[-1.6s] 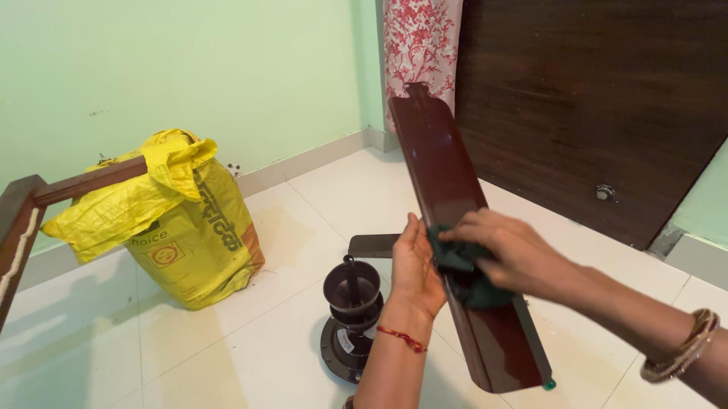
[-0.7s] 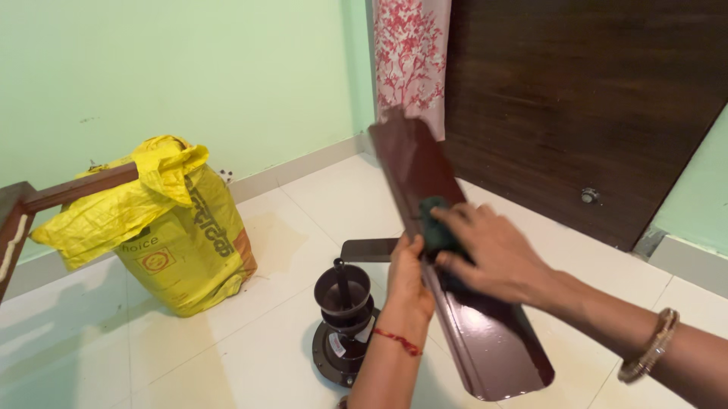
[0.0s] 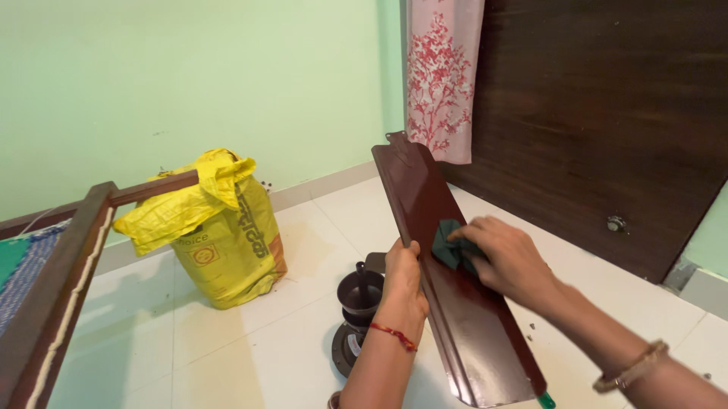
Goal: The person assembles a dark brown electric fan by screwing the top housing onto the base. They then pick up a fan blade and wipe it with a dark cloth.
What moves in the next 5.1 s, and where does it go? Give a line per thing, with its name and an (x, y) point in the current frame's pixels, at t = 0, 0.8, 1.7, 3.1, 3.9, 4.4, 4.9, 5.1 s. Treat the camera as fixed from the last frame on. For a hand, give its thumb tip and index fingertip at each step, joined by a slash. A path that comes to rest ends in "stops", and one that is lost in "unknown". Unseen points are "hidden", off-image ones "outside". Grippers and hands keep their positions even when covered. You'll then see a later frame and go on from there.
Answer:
dark brown fan blade: (449, 270) (455, 272) (442, 300) (435, 315) (431, 329) (435, 331) (434, 326) (429, 328)
dark green cloth: (457, 248) (496, 273) (447, 286) (539, 258) (541, 261) (511, 262) (491, 256) (524, 260)
left hand: (414, 245)/(420, 233) (430, 257)/(426, 247) (432, 268)/(418, 297) (440, 296)/(411, 308) (493, 272)/(461, 286) (494, 266)/(460, 281) (483, 254)/(449, 274) (498, 262)/(460, 276)
right hand: (473, 257)/(455, 238) (488, 269)/(489, 258) (474, 310)/(455, 275) (553, 281)/(548, 245) (549, 274)/(547, 246) (537, 285)/(519, 250) (493, 285)/(506, 247) (538, 266)/(534, 242)

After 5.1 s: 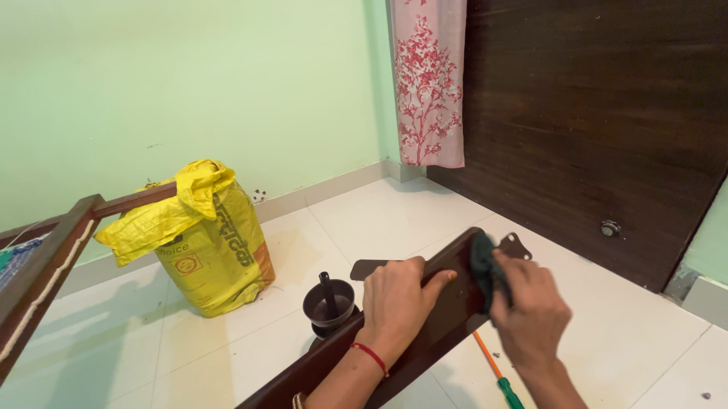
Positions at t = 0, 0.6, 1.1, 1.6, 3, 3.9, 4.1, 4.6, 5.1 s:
dark brown fan blade: (381, 341) (374, 352) (399, 346) (411, 325) (429, 305) (430, 288) (440, 278) (423, 271) (430, 281)
dark green cloth: (488, 270) (510, 278) (499, 285) (504, 258) (468, 338) (492, 346) (504, 338) (415, 337) (414, 269)
left hand: (455, 273)/(417, 287) (453, 281)/(416, 294) (443, 263)/(414, 286) (434, 242)/(414, 271) (414, 255)/(414, 267) (404, 237)/(406, 251) (408, 227)/(416, 234) (398, 250)/(401, 245) (404, 274)/(422, 268)
right hand: (503, 277)/(498, 252) (511, 270)/(516, 261) (502, 280)/(506, 267) (505, 254)/(509, 240) (468, 338)/(452, 313) (492, 339)/(485, 322) (489, 328)/(485, 324) (431, 351)/(424, 312) (418, 284)/(416, 240)

